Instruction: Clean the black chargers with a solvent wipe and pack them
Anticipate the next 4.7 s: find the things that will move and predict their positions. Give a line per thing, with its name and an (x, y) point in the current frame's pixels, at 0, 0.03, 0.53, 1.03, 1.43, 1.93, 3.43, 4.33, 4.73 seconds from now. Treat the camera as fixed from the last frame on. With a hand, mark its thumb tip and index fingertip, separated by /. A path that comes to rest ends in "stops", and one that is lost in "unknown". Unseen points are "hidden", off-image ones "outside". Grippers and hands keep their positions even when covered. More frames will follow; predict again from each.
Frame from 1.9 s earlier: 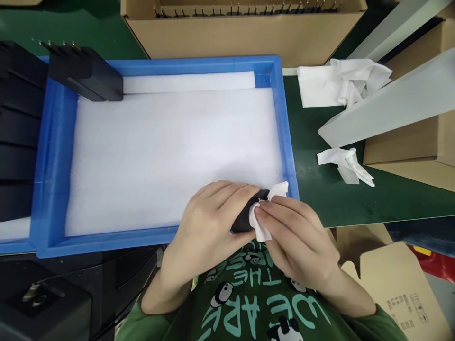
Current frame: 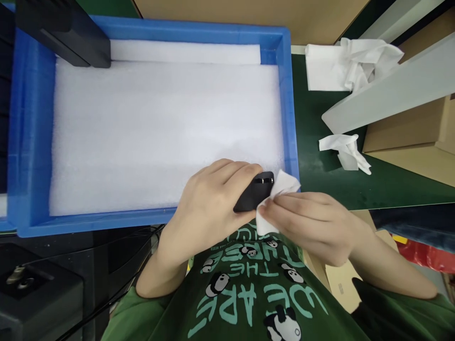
white cleaning wipe: (276, 200) (274, 200) (288, 197) (251, 215) (241, 204) (217, 245) (294, 198) (326, 237) (305, 225)
left hand: (256, 198)/(263, 176) (256, 197)/(263, 176) (260, 198)/(266, 175) (238, 212)/(227, 153) (228, 199)/(231, 159) (229, 204)/(231, 157) (244, 212)/(239, 153) (246, 215)/(236, 151) (267, 265)/(281, 238)
right hand: (295, 220)/(267, 217) (294, 222)/(267, 218) (299, 220)/(271, 218) (276, 227)/(252, 213) (249, 230)/(228, 209) (248, 250)/(229, 242) (288, 221)/(269, 206) (318, 227)/(314, 218) (323, 220)/(305, 226)

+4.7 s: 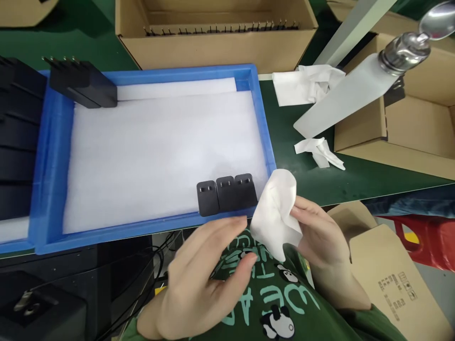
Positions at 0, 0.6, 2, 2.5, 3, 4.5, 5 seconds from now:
white cleaning wipe: (275, 214) (268, 243) (379, 190) (413, 57) (345, 171) (217, 181) (226, 183)
left hand: (247, 251)/(251, 223) (253, 242)/(261, 245) (255, 246)/(259, 247) (218, 259)/(230, 262) (191, 215)/(177, 199) (242, 201)/(245, 198) (244, 199)/(244, 202)
right hand: (288, 208)/(275, 215) (279, 254)/(278, 236) (377, 187)/(399, 165) (427, 70)/(402, 43) (328, 171)/(327, 159) (209, 175)/(222, 187) (217, 171)/(231, 179)

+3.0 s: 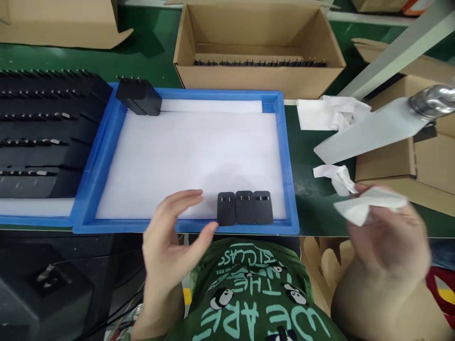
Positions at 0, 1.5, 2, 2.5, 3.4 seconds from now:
white cleaning wipe: (368, 204) (239, 194) (246, 197) (272, 198) (257, 197)
left hand: (213, 222)/(206, 205) (259, 217)/(263, 215) (261, 215)/(261, 218) (256, 219)/(261, 214) (262, 224)/(264, 220)
right hand: (349, 200)/(349, 189) (233, 187)/(242, 200) (240, 185)/(251, 193) (275, 193)/(271, 198) (254, 190)/(247, 200)

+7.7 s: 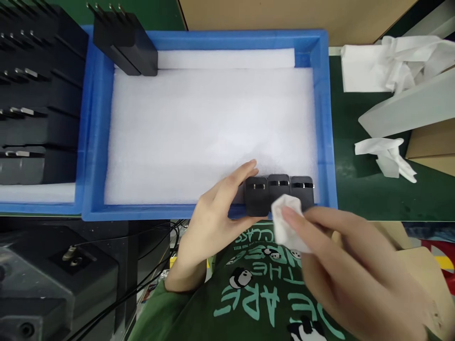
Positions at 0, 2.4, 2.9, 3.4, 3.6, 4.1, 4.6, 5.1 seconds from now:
white cleaning wipe: hidden hidden (281, 233) (297, 215) (302, 209) (272, 210) (273, 223) (269, 228)
left hand: (261, 212)/(256, 162) (258, 206)/(260, 169) (257, 204)/(261, 169) (282, 216)/(290, 158) (281, 212)/(287, 159) (275, 205)/(285, 164) (273, 205)/(284, 164) (267, 200)/(286, 163)

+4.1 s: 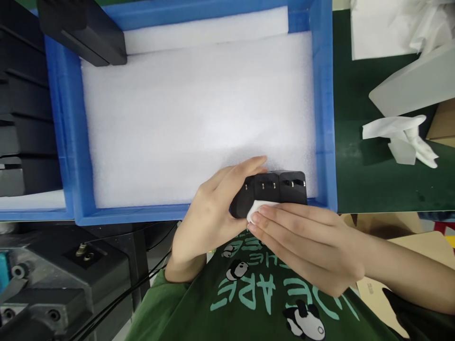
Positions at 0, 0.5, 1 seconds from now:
white cleaning wipe: (260, 210) (260, 226) (255, 232)
left hand: (263, 205)/(271, 161) (262, 205)/(270, 160) (256, 200)/(271, 160)
right hand: (271, 240)/(255, 227) (280, 253)/(259, 235) (275, 249)/(252, 216)

